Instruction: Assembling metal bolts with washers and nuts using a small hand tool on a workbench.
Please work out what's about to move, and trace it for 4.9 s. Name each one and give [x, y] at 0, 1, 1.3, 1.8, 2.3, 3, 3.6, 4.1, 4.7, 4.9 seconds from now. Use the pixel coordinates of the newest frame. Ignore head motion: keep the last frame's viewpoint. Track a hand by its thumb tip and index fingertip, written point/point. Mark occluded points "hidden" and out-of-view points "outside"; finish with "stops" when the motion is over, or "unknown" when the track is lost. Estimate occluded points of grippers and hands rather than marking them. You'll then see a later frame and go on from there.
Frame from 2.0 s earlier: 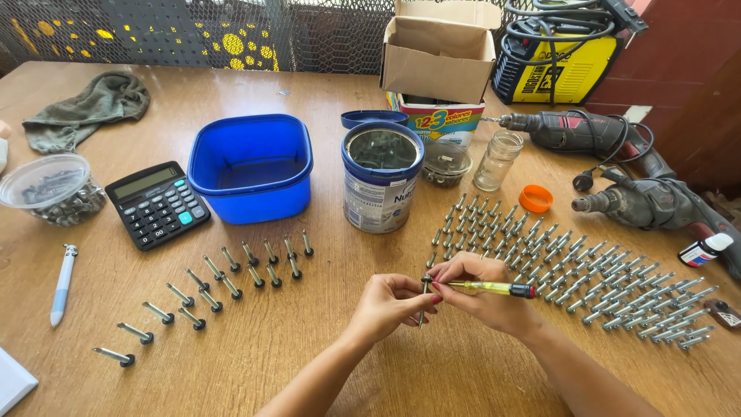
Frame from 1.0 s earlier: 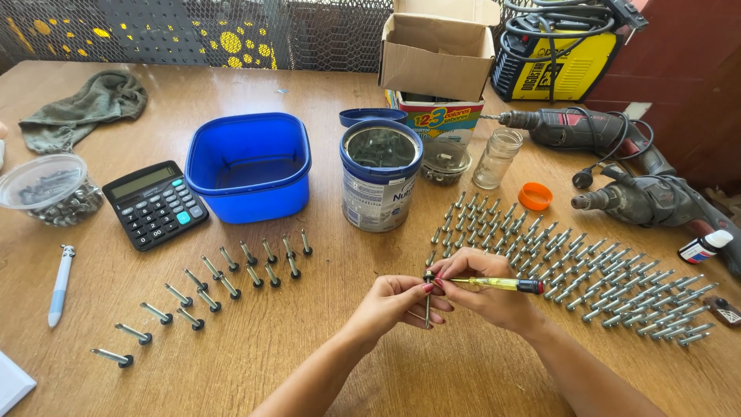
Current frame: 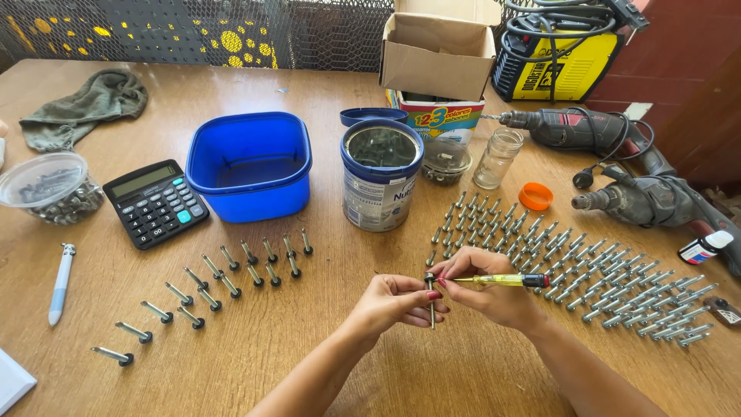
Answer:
yellow screwdriver with black and red cap: [492, 279] [491, 278] [500, 276] [494, 283] [496, 280] [501, 290] stops
left hand: [437, 293]/[443, 297] [431, 286]/[445, 292] [429, 285]/[445, 289] [437, 288]/[439, 293] [438, 291]/[450, 291] [434, 285]/[443, 283] [441, 287]/[439, 280] stops

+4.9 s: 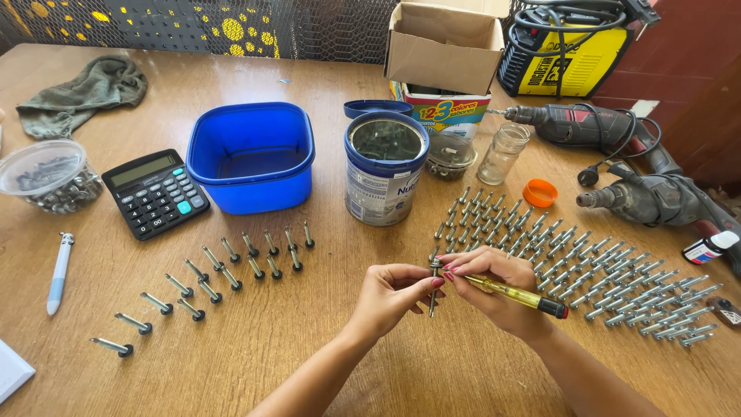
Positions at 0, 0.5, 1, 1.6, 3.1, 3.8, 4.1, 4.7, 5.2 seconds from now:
yellow screwdriver with black and red cap: [504, 291] [503, 290] [506, 286] [513, 275] [505, 286] stops
left hand: [441, 283]/[437, 276] [441, 282]/[437, 276] [442, 283]/[440, 278] [443, 287]/[453, 289] [446, 289]/[443, 294] [437, 286]/[452, 294] [435, 284]/[455, 293] [446, 291]/[444, 295] [441, 290]/[452, 296]
right hand: [447, 279]/[453, 278] [446, 279]/[452, 278] [445, 278]/[454, 276] [461, 271]/[465, 266] [449, 282]/[456, 281] stops

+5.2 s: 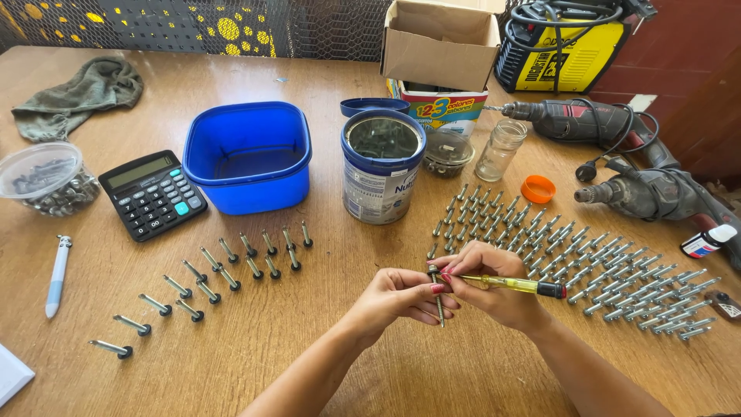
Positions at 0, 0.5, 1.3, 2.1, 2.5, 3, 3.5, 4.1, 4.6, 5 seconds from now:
left hand: [440, 288]/[450, 293] [443, 296]/[437, 293] [439, 287]/[452, 290] [443, 286]/[448, 290] [445, 294]/[437, 293] [444, 288]/[441, 288] [445, 286]/[448, 287] [442, 287]/[446, 283] [441, 282]/[452, 280] [439, 279]/[450, 278]

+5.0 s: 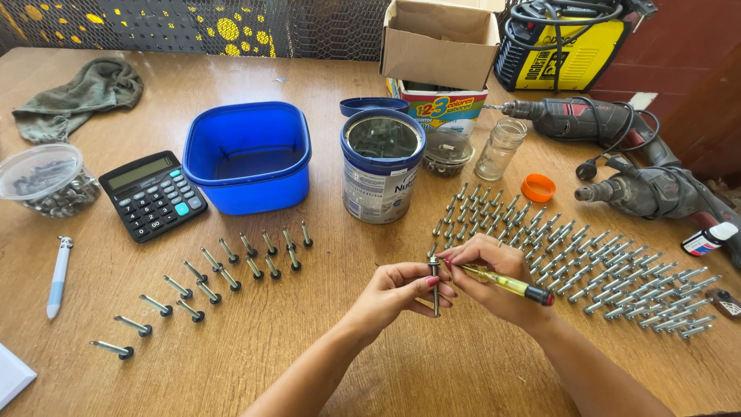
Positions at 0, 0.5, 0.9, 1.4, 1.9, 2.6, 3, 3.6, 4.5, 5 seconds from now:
silver bolt with black washer: [435, 286] [423, 283] [426, 290] [426, 293] [422, 293] [421, 288] [421, 288] [424, 275] [419, 287] [419, 289]
left hand: [439, 278]/[450, 277] [428, 264]/[440, 269] [430, 273]/[448, 280] [431, 276]/[445, 284] [431, 279]/[442, 283] [424, 272]/[442, 280] [427, 270]/[440, 280] [430, 277]/[435, 285] [421, 273]/[435, 281] [429, 276]/[432, 277]

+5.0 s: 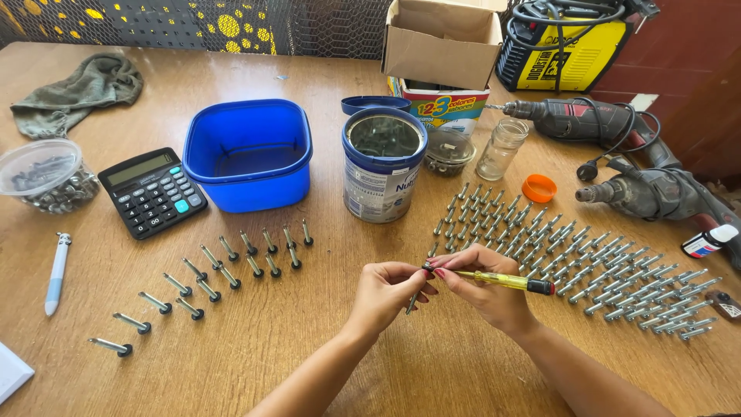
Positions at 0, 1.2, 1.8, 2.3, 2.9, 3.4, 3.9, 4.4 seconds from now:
silver bolt with black washer: [418, 288] [417, 285] [419, 287] [426, 272] [426, 290] stops

